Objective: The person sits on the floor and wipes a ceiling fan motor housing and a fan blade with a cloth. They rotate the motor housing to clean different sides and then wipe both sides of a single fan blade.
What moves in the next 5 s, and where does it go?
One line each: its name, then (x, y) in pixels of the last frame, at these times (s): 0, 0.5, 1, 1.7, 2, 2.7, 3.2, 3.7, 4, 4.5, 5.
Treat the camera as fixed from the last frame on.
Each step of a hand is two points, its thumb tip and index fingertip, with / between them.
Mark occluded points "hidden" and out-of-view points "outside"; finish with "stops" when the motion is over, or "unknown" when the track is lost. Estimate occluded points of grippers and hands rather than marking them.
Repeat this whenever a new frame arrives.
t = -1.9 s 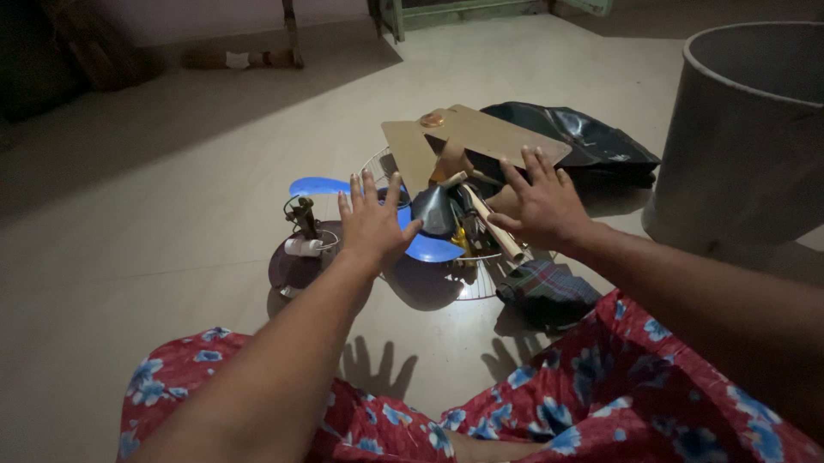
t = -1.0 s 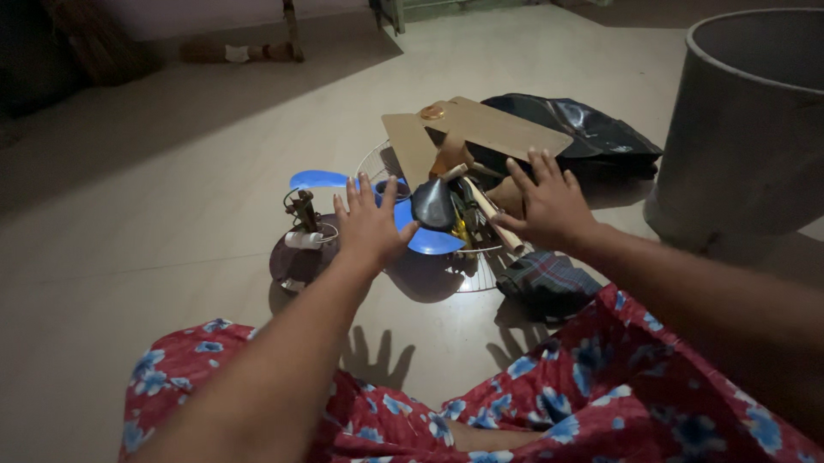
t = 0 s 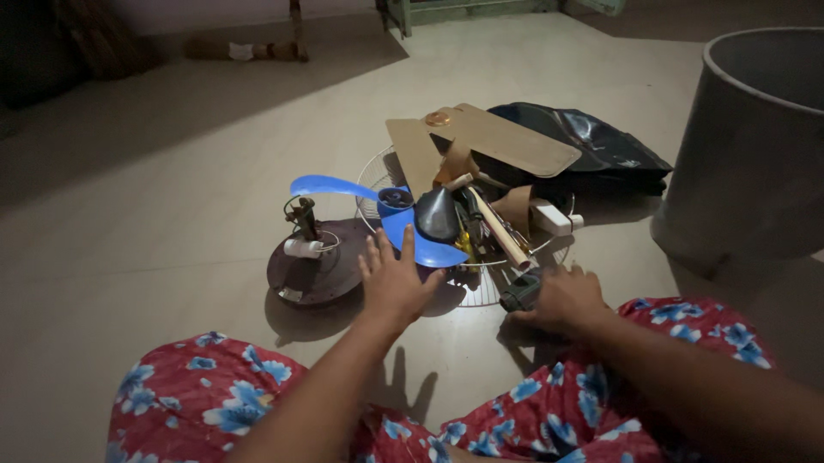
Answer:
dark plaid cloth: (525, 293) (578, 226) (533, 247) (486, 258) (482, 270) (474, 244) (493, 245) (475, 256) (499, 272) (509, 215) (496, 221)
wire fan guard holding blades and tools: (463, 210) (463, 210) (463, 210) (463, 210) (463, 210) (463, 210) (463, 210) (463, 210) (463, 210) (480, 170) (472, 195)
left hand: (443, 273)/(406, 223) (476, 243)/(435, 215) (475, 190)/(503, 219) (471, 248)/(478, 238) (457, 233)/(465, 239) (454, 232)/(464, 218) (447, 236)/(459, 213) (447, 296)/(456, 271) (445, 276)/(430, 259) (443, 236)/(435, 233) (443, 232)/(438, 230)
right hand: (515, 321)/(555, 286) (609, 194)/(594, 207) (564, 191)/(543, 191) (483, 230)/(498, 187) (497, 207)/(492, 185) (522, 183)/(525, 171) (525, 223)/(510, 224) (514, 251)/(487, 250) (494, 302)/(487, 302) (503, 256)/(500, 251) (503, 244)/(500, 245)

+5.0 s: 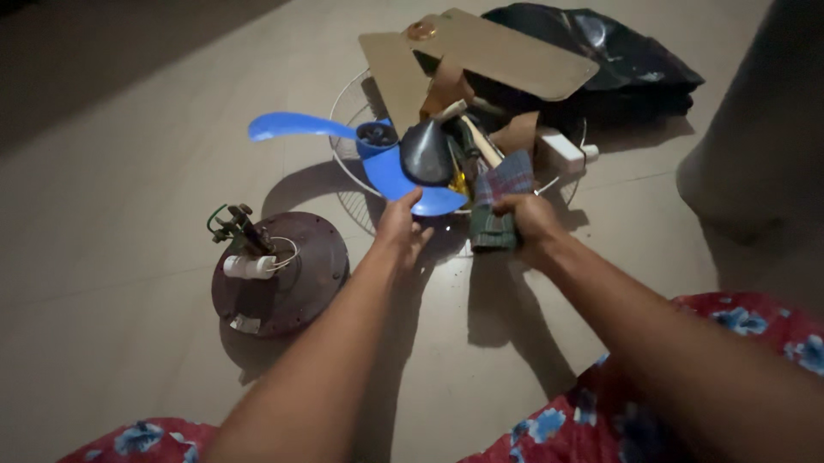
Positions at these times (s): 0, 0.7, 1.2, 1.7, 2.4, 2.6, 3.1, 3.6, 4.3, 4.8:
dark plaid cloth: (497, 201) (547, 264) (545, 279) (536, 286) (534, 302) (546, 281) (471, 272) (401, 393) (417, 374) (469, 310)
round brown ceiling fan motor housing: (279, 274) (281, 275) (286, 286) (340, 316) (425, 331) (422, 328) (417, 324) (418, 322) stops
left hand: (418, 193)/(412, 188) (270, 229)/(253, 231) (274, 283)/(253, 267) (322, 314)/(307, 292) (411, 316)/(416, 294) (419, 320)/(425, 284) (394, 359)/(356, 307) (389, 378)/(357, 318) (391, 373)/(361, 314) (400, 376)/(361, 315)
right hand: (498, 205)/(494, 205) (548, 266)/(541, 269) (542, 284)/(537, 272) (537, 286)/(530, 282) (535, 306)/(528, 299) (546, 286)/(580, 247) (493, 289)/(469, 229) (426, 417)/(404, 378) (428, 413)/(412, 366) (490, 347)/(469, 284)

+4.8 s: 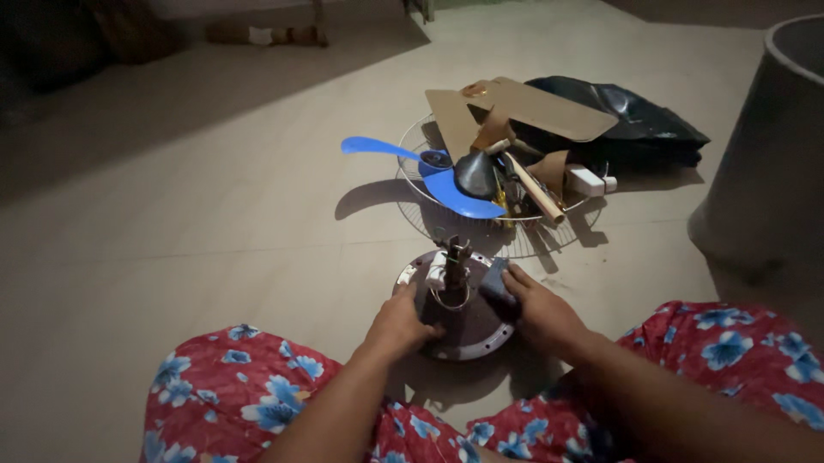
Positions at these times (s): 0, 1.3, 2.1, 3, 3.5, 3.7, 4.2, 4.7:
dark plaid cloth: (498, 289) (464, 333) (498, 245) (469, 237) (504, 261) (507, 286) (423, 324) (400, 322)
left hand: (439, 334)/(413, 286) (434, 336)/(414, 284) (439, 335)/(418, 288) (443, 334)/(413, 281) (440, 333)/(419, 282) (439, 334)/(420, 291) (414, 303)/(399, 295) (388, 304)/(368, 308)
right hand: (513, 320)/(500, 269) (499, 367)/(465, 322) (505, 278)/(494, 264) (501, 260)/(476, 234) (517, 299)/(505, 257) (507, 322)/(499, 286) (428, 370)/(414, 320) (511, 317)/(505, 290)

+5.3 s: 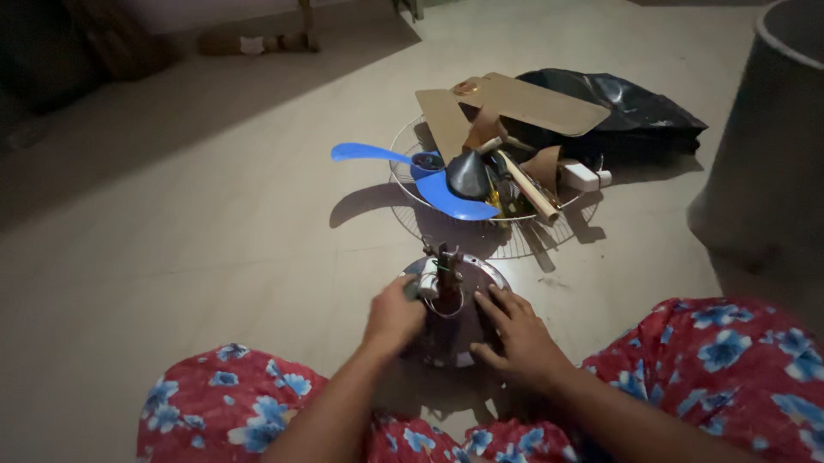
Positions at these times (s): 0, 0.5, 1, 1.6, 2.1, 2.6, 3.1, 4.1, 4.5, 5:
dark plaid cloth: (412, 293) (388, 239) (396, 282) (386, 292) (397, 335) (445, 378) (399, 327) (462, 403) (493, 394) (488, 291)
left hand: (410, 300)/(412, 279) (380, 259)/(387, 227) (400, 291)/(397, 269) (393, 308)/(368, 275) (395, 311)/(405, 298) (416, 351)/(414, 341) (399, 320)/(386, 314) (450, 312)/(405, 278) (449, 298)/(419, 264) (453, 294)/(438, 268)
right hand: (476, 350)/(476, 293) (477, 347)/(479, 288) (478, 346)/(479, 289) (478, 349)/(483, 290) (464, 363)/(478, 293) (464, 363)/(479, 293) (466, 364)/(477, 294) (488, 389)/(477, 396) (507, 349)/(492, 351) (468, 263)/(466, 259)

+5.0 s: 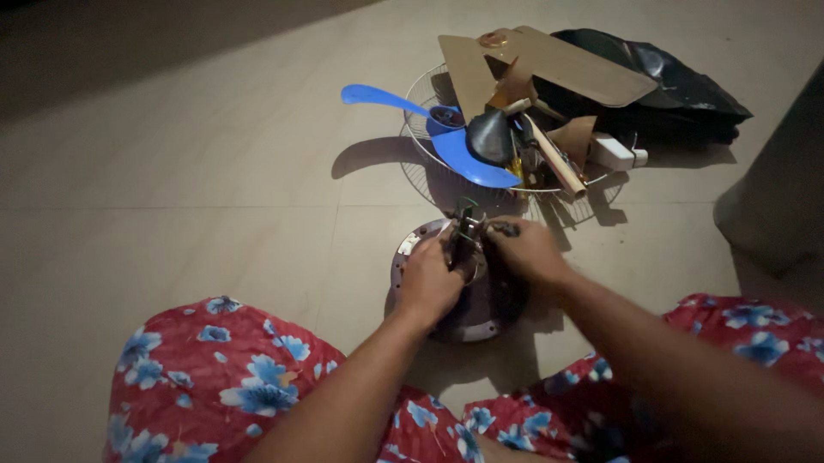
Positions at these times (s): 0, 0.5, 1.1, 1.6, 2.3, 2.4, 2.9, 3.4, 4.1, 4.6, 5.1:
dark plaid cloth: (507, 264) (530, 306) (491, 236) (486, 226) (510, 259) (513, 253) (461, 213) (527, 319) (513, 246) (531, 266) (542, 284)
left hand: (474, 264)/(458, 235) (455, 306)/(388, 262) (406, 292)/(376, 247) (409, 256)/(389, 246) (414, 245)/(402, 227) (419, 242)/(407, 220) (425, 232)/(420, 219) (425, 247)/(396, 253) (460, 282)/(430, 230) (502, 233)/(475, 231) (473, 224)/(474, 219)
right hand: (489, 232)/(487, 227) (515, 278)/(510, 292) (486, 242)/(470, 229) (471, 230)/(471, 218) (517, 272)/(508, 241) (518, 257)/(507, 236) (458, 239)/(455, 224) (523, 289)/(520, 294) (513, 252)/(502, 217) (509, 257)/(509, 265) (507, 258)/(502, 268)

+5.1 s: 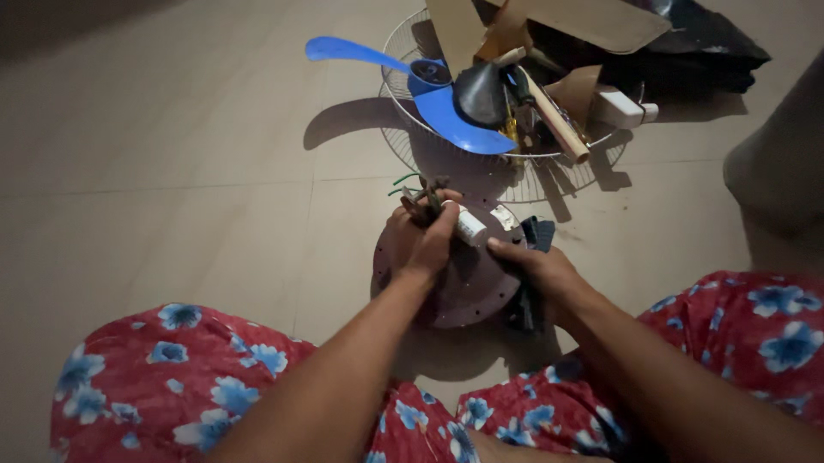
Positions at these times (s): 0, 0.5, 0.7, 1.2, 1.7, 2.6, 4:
dark plaid cloth: (533, 270) (539, 236) (519, 119) (407, 67) (288, 186) (527, 277) (520, 266)
round brown ceiling fan motor housing: (451, 262) (460, 231) (410, 184) (359, 187) (383, 215) (449, 255) (446, 254)
left hand: (454, 205)/(455, 198) (389, 178)/(403, 161) (307, 178)/(326, 154) (258, 191)/(281, 161) (281, 200)/(316, 138) (396, 191)/(416, 179) (449, 207)/(458, 202)
right hand: (494, 243)/(488, 252) (501, 168)/(499, 173) (512, 40)/(502, 58) (373, 43)/(362, 97) (286, 225)/(246, 160) (500, 171)/(474, 200) (492, 212)/(493, 236)

